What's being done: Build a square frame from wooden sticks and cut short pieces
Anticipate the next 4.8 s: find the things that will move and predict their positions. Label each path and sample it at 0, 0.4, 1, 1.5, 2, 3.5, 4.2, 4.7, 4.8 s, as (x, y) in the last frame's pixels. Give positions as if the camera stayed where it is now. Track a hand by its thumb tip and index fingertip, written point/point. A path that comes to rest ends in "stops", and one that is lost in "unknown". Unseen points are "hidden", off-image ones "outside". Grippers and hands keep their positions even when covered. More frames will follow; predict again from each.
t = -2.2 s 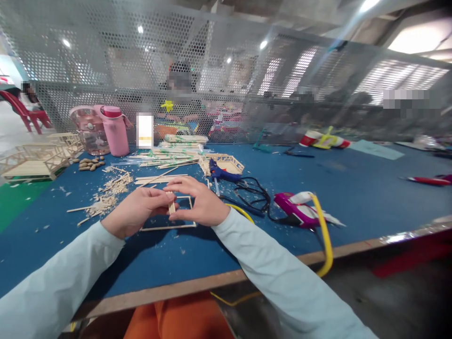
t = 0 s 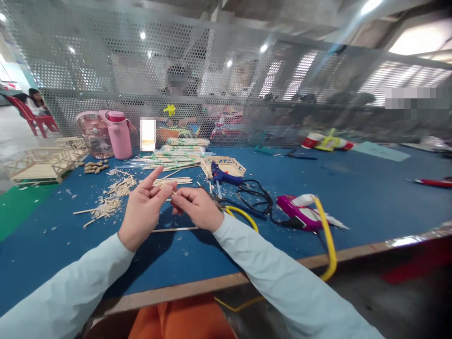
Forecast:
bundle of short wooden sticks: (170, 191) (172, 186) (170, 194) (175, 204) (173, 201) (173, 196) (168, 195) (171, 192) (172, 190)
red and yellow handled scissors: (232, 213) (232, 213) (232, 213) (232, 213) (232, 213) (232, 213) (221, 213) (225, 215) (222, 211)
left hand: (207, 186)/(192, 167) (210, 189)/(214, 182) (211, 191)/(211, 192) (216, 202)/(216, 206) (214, 200)/(215, 182) (215, 198)/(213, 202) (209, 192)/(207, 193) (213, 191)/(211, 181) (213, 192)/(211, 181)
right hand: (202, 196)/(207, 211) (207, 192)/(208, 207) (204, 211)/(209, 196) (203, 221)/(202, 196) (202, 218)/(199, 193) (199, 216)/(198, 190) (257, 225)/(252, 213) (254, 229)/(248, 209) (249, 226)/(246, 209)

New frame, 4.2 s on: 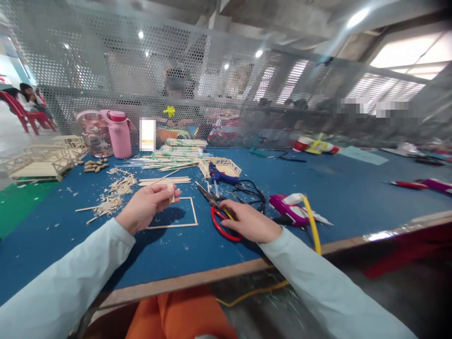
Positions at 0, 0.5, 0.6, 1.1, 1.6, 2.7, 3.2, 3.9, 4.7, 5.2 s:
bundle of short wooden sticks: (172, 193) (175, 190) (176, 188) (174, 190) (172, 187) (179, 193) (174, 187) (173, 187) (178, 193) (180, 197)
red and yellow handled scissors: (220, 211) (225, 213) (223, 209) (198, 188) (193, 188) (192, 188) (191, 189) (201, 197) stops
left hand: (211, 191)/(209, 191) (215, 190)/(213, 180) (215, 190)/(213, 180) (210, 188)/(207, 181) (207, 185)/(201, 177) (214, 201)/(211, 208) (213, 189)/(216, 191) (213, 191)/(212, 195) (216, 196)/(220, 194) (211, 201)/(218, 208)
right hand: (255, 223)/(250, 211) (253, 226)/(246, 207) (248, 223)/(244, 207) (212, 199)/(222, 187) (199, 195)/(215, 182) (211, 201)/(208, 186) (203, 207)/(210, 184) (218, 220)/(215, 192) (223, 211)/(217, 193) (235, 208)/(221, 199)

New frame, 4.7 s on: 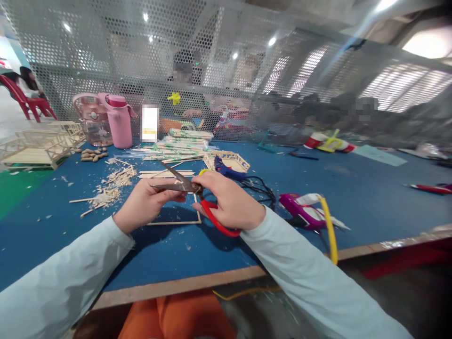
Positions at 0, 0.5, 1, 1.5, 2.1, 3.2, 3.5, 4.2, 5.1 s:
red and yellow handled scissors: (201, 192) (203, 194) (206, 197) (220, 192) (239, 209) stops
left hand: (220, 191)/(224, 189) (213, 196)/(221, 204) (221, 200)/(221, 205) (219, 188)/(218, 188) (223, 193)/(225, 194) (219, 193)/(204, 168) (220, 193)/(199, 165) (218, 191)/(206, 172) (218, 197)/(205, 172)
right hand: (226, 208)/(220, 187) (240, 205)/(225, 194) (243, 207)/(228, 198) (240, 196)/(245, 186) (222, 215)/(221, 180) (205, 209)/(203, 181) (206, 208)/(203, 181) (204, 220)/(209, 167) (208, 206)/(203, 186)

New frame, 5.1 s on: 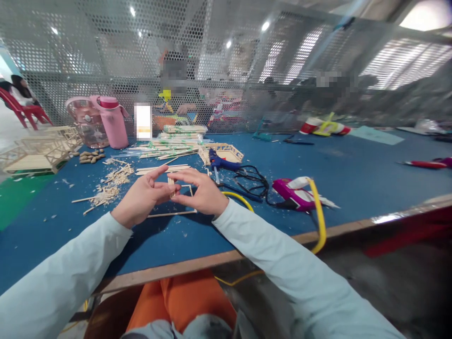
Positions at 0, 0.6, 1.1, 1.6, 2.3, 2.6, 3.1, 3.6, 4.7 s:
bundle of short wooden sticks: (172, 186) (174, 187) (172, 194) (171, 192) (171, 188) (162, 181) (149, 168) (162, 161) (168, 171)
red and yellow handled scissors: (232, 200) (232, 200) (232, 200) (232, 200) (232, 200) (232, 200) (218, 198) (176, 202) (180, 208)
left hand: (212, 189)/(200, 168) (209, 184)/(197, 165) (210, 189)/(196, 163) (212, 187)/(208, 170) (209, 182)/(207, 175) (195, 174)/(195, 167) (182, 167)/(177, 160) (196, 160)/(190, 155) (199, 170)/(194, 169)
right hand: (204, 198)/(197, 181) (203, 198)/(199, 180) (200, 207)/(196, 184) (201, 207)/(201, 183) (202, 199)/(215, 196) (222, 179)/(226, 186) (257, 212)/(256, 188) (211, 210)/(201, 193) (221, 224)/(202, 188)

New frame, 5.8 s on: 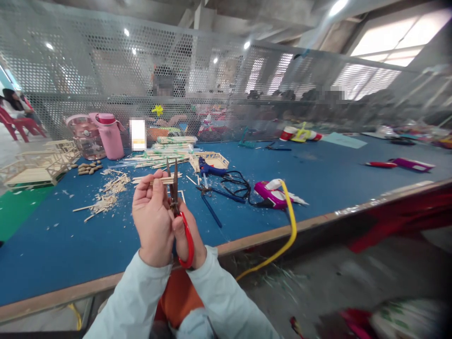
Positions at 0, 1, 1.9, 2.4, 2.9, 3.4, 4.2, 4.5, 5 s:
bundle of short wooden sticks: (166, 181) (174, 184) (176, 187) (184, 192) (182, 195) (161, 188) (137, 180) (141, 182) (152, 186)
red and yellow handled scissors: (177, 209) (182, 208) (184, 205) (211, 197) (206, 199) (230, 201) (226, 199) (226, 198) (233, 201)
left hand: (190, 179)/(187, 179) (199, 181)/(194, 182) (203, 182)/(198, 181) (216, 188)/(201, 175) (215, 192)/(215, 187) unknown
right hand: (209, 220)/(194, 194) (214, 219)/(198, 195) (214, 207)/(201, 197) (223, 195)/(228, 192) (218, 199)/(221, 195) (250, 204)/(256, 199) (256, 209)/(250, 199) (257, 196)/(251, 193) (231, 182)/(231, 181)

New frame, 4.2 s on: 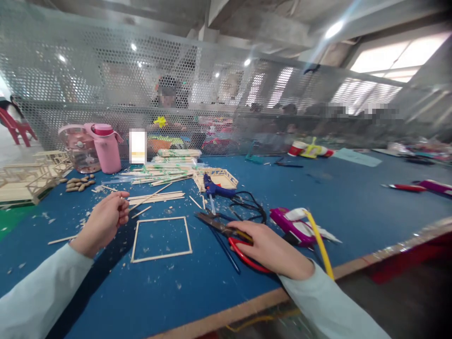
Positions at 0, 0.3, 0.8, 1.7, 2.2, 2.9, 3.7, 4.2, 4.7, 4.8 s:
bundle of short wooden sticks: (121, 203) (127, 206) (139, 211) (157, 201) (160, 235) (160, 227) (160, 211) (161, 214) stops
red and yellow handled scissors: (230, 234) (230, 233) (239, 240) stops
single short wooden stick: (204, 202) (204, 202) (191, 202) (167, 201) (172, 225) (161, 210) (164, 206) (164, 216) stops
left hand: (160, 204)/(161, 198) (165, 205)/(163, 198) (179, 209)/(182, 207) (205, 198)/(201, 202) (204, 222)/(211, 225) (203, 213)/(206, 214) (208, 214)/(210, 211) (209, 216)/(215, 214) (206, 221)/(207, 220) (206, 219)/(206, 220)
right hand: (265, 242)/(257, 227) (267, 225)/(258, 220) (235, 203)/(234, 200) (203, 207)/(205, 206) (208, 214)/(205, 211) (197, 238)/(192, 198) (196, 227)/(196, 197) (197, 227)/(188, 209) (193, 232)/(186, 211) (191, 235)/(185, 209)

